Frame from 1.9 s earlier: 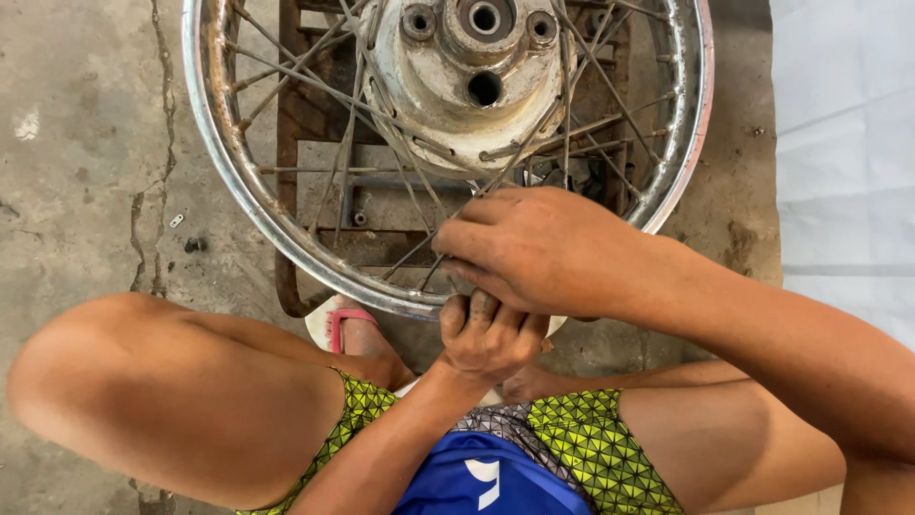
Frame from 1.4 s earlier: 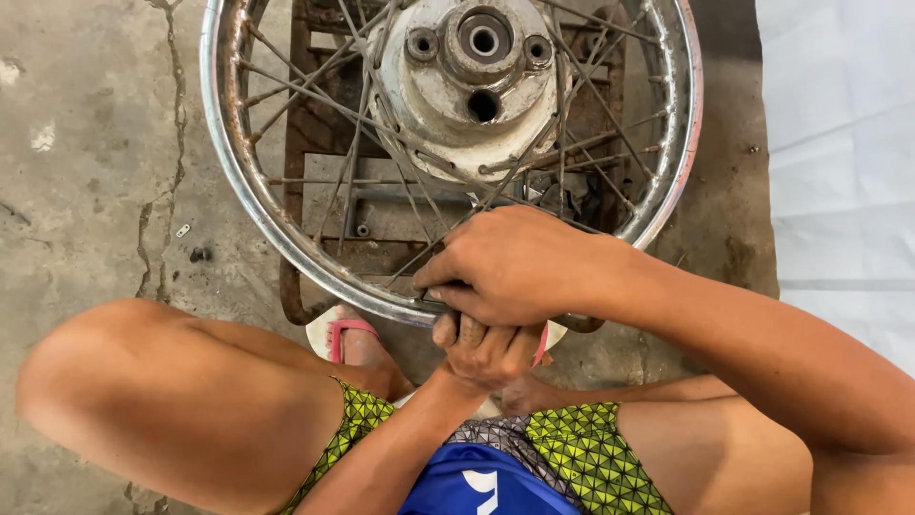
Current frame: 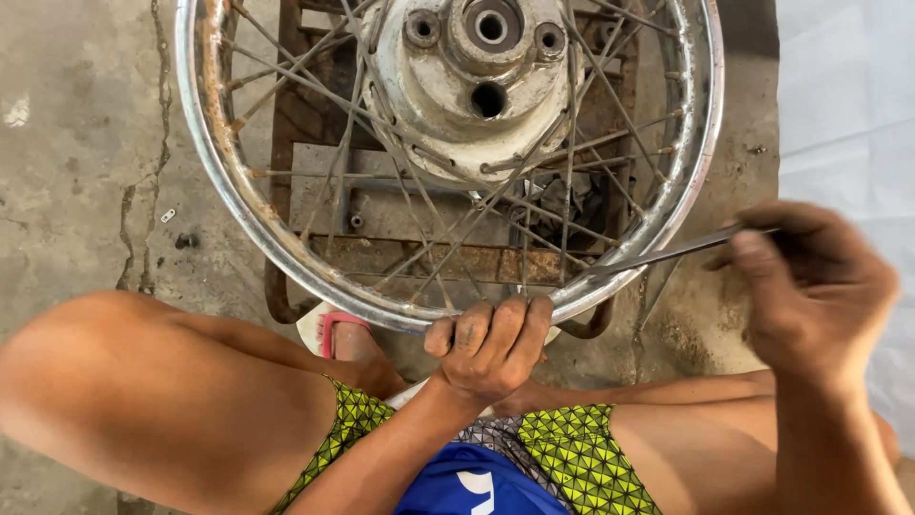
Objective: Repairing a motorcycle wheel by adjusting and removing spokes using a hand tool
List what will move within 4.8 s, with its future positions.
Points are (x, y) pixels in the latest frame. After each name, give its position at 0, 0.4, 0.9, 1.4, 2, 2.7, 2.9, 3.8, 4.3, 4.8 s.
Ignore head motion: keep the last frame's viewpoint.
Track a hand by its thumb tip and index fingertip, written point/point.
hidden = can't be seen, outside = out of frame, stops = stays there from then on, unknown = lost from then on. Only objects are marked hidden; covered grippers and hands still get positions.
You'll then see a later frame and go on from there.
chrome spoked motorcycle wheel: (460, 72) (456, 72) (455, 67) (461, 64) (461, 59) (450, 58) (454, 60) (467, 64) (467, 64) (486, 75)
thin metal spoke wrench: (679, 250) (645, 234) (498, 237) (504, 263) (511, 294) (667, 245) (716, 234) (564, 277) (521, 260) (536, 265)
left hand: (539, 307)/(535, 292) (534, 294)/(534, 290) (535, 300)/(534, 295) (536, 303)/(541, 300) (534, 317)/(527, 313) (526, 316)/(542, 292) (522, 316)/(544, 295) (524, 300)/(546, 261) (496, 289)/(535, 261) (482, 290)/(537, 269)
right hand: (740, 244)/(753, 218) (684, 200)/(693, 153) (500, 243)/(483, 210) (485, 266)/(458, 238) (495, 325)/(467, 297) (724, 230)/(713, 223) (777, 220)/(798, 215) (579, 296)/(570, 255) (606, 307)/(602, 254) (598, 310)/(596, 256)

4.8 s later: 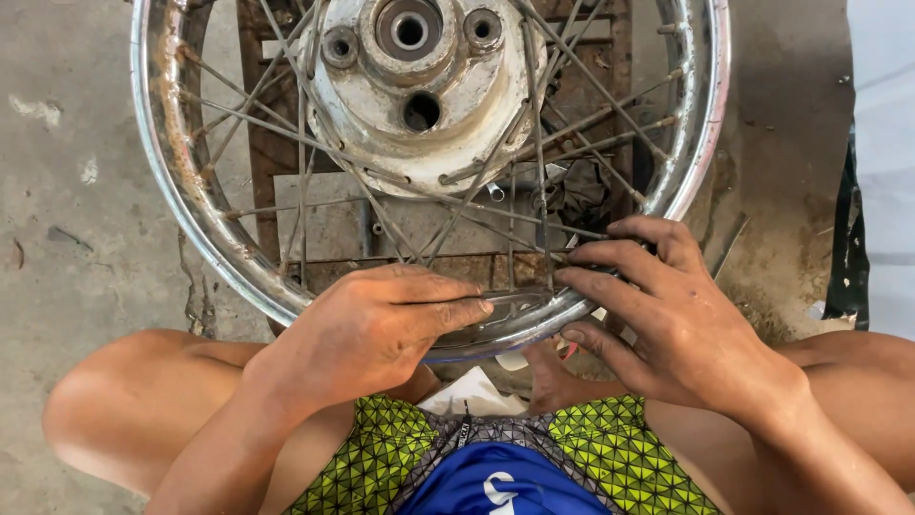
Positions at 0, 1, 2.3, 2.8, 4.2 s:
thin metal spoke wrench: (489, 299) (509, 309) (697, 233) (465, 287) (480, 315)
left hand: (434, 334)/(488, 305) (478, 332)/(476, 332) (686, 264)/(659, 235) (435, 304)/(452, 280) (466, 331)/(451, 332)
right hand: (580, 330)/(566, 272) (577, 337)/(562, 284) (775, 237)/(775, 146) (711, 246)/(707, 189) (605, 338)/(572, 276)

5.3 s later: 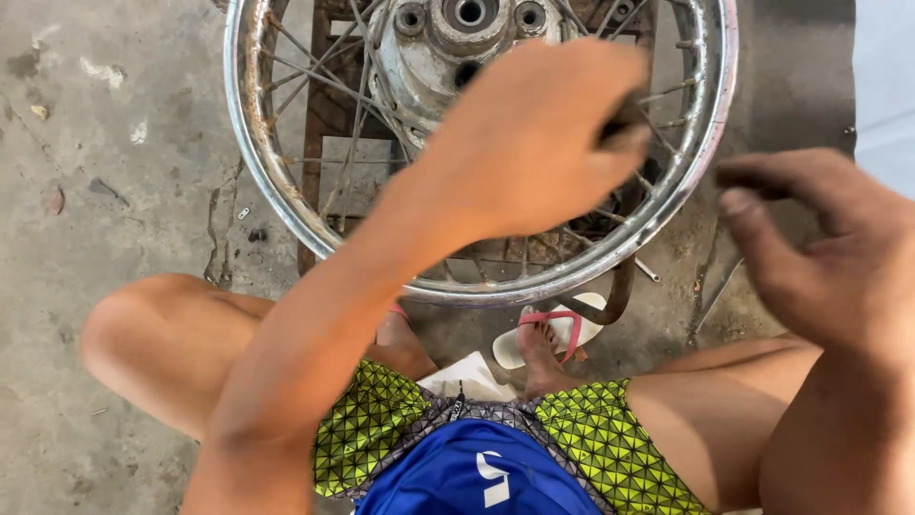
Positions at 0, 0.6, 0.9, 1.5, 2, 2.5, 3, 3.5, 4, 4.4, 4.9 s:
chrome spoked motorcycle wheel: (476, 57) (476, 57) (476, 57) (476, 57) (476, 57) (445, 58) (455, 61) stops
thin metal spoke wrench: (623, 120) (486, 259) (490, 258) (618, 232) (537, 246) (464, 259) (478, 256) (475, 261) (484, 266) (499, 255) (526, 236)
left hand: (631, 139)/(603, 123) (458, 272)/(462, 258) (460, 273)/(464, 262) (642, 294)/(622, 286) (662, 151)/(625, 146) (428, 273)/(446, 249) (434, 268)/(468, 243) (433, 278)/(455, 252) (443, 287)/(472, 263) (666, 300)/(634, 302) (534, 250)/(527, 232)
right hand: (726, 199)/(738, 165) (686, 227)/(684, 191) (685, 231)/(681, 194) (706, 195)/(706, 161) (795, 140)/(781, 124) (559, 258)/(561, 235) (618, 226)/(617, 206) (627, 229)/(624, 207) (610, 244)/(602, 222) (728, 172)/(727, 151) (715, 195)/(711, 171)

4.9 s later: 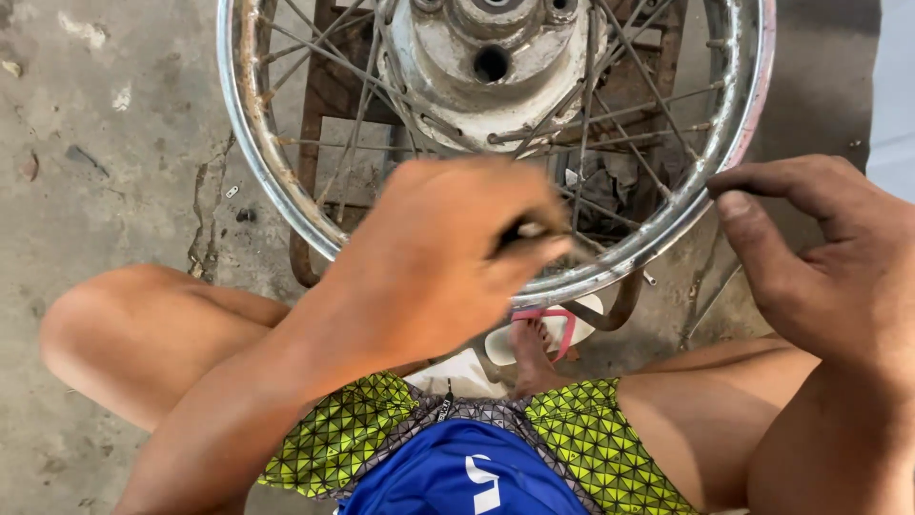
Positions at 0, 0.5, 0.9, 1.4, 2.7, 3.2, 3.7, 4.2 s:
thin metal spoke wrench: (549, 237) (489, 256) (496, 273) hidden (484, 261) (497, 264) hidden hidden
left hand: (557, 253)/(550, 233) (458, 270)/(454, 256) (462, 292)/(464, 276) (625, 312)/(603, 308) (452, 277)/(472, 261) (467, 287)/(495, 264) (706, 298)/(678, 307) (776, 148)/(746, 146)
right hand: (735, 204)/(732, 180) (722, 205)/(720, 182) (718, 216)/(711, 189) (694, 220)/(680, 190) (626, 234)/(623, 209) (599, 254)/(587, 230) (818, 121)/(805, 101) unknown

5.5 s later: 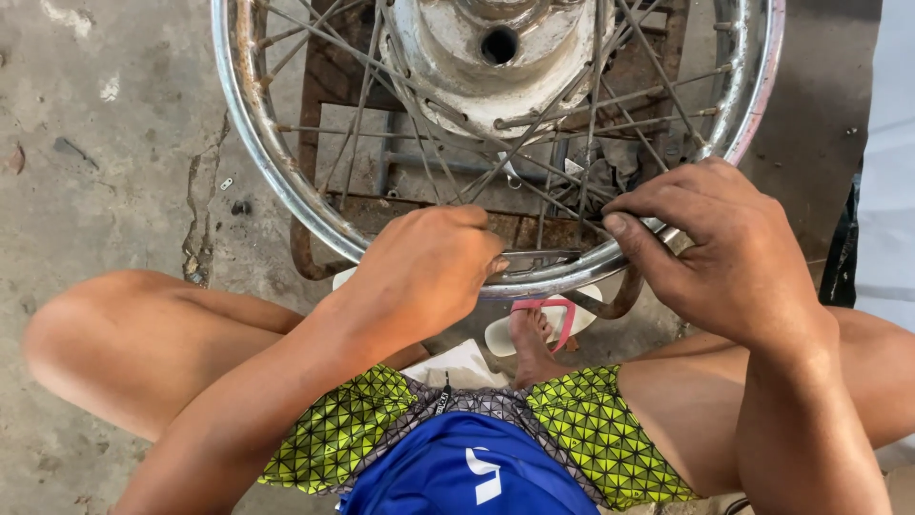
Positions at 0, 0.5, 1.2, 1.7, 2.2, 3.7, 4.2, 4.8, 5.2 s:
chrome spoked motorcycle wheel: (499, 34) (499, 34) (499, 34) (499, 34) (499, 34) hidden (476, 33) (438, 56) (433, 63)
thin metal spoke wrench: (515, 255) hidden hidden (531, 227) (506, 255) (664, 236) (721, 173) (732, 175) (743, 213)
left hand: (476, 266)/(477, 267) (643, 254)/(619, 264) outside/(780, 44) (515, 236)/(492, 245) (474, 266)/(480, 260) unknown
right hand: (621, 227)/(620, 210) (718, 159)/(723, 137) (758, 170)/(757, 108) (599, 244)/(596, 219) (625, 232)/(618, 209) (701, 226)/(713, 213) (773, 149)/(762, 139) (745, 182)/(770, 163) (755, 211)/(776, 212)

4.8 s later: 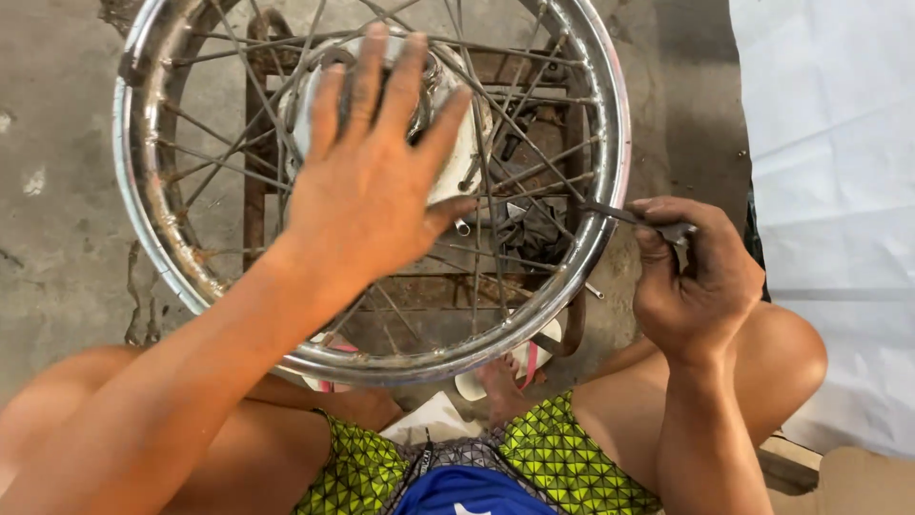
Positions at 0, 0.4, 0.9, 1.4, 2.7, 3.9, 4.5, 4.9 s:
chrome spoked motorcycle wheel: (377, 132) (372, 140) (364, 141) (360, 141) (370, 141) stops
thin metal spoke wrench: (638, 217) (651, 249) (579, 268) (676, 158) (679, 167) (634, 222) (653, 193) (662, 214)
right hand: (649, 223)/(664, 207) (660, 246)/(675, 246) (576, 289)/(574, 286) (685, 160)/(696, 141) (685, 165)/(702, 145) (637, 219)/(660, 205) (659, 193)/(675, 179) (658, 235)/(680, 221)

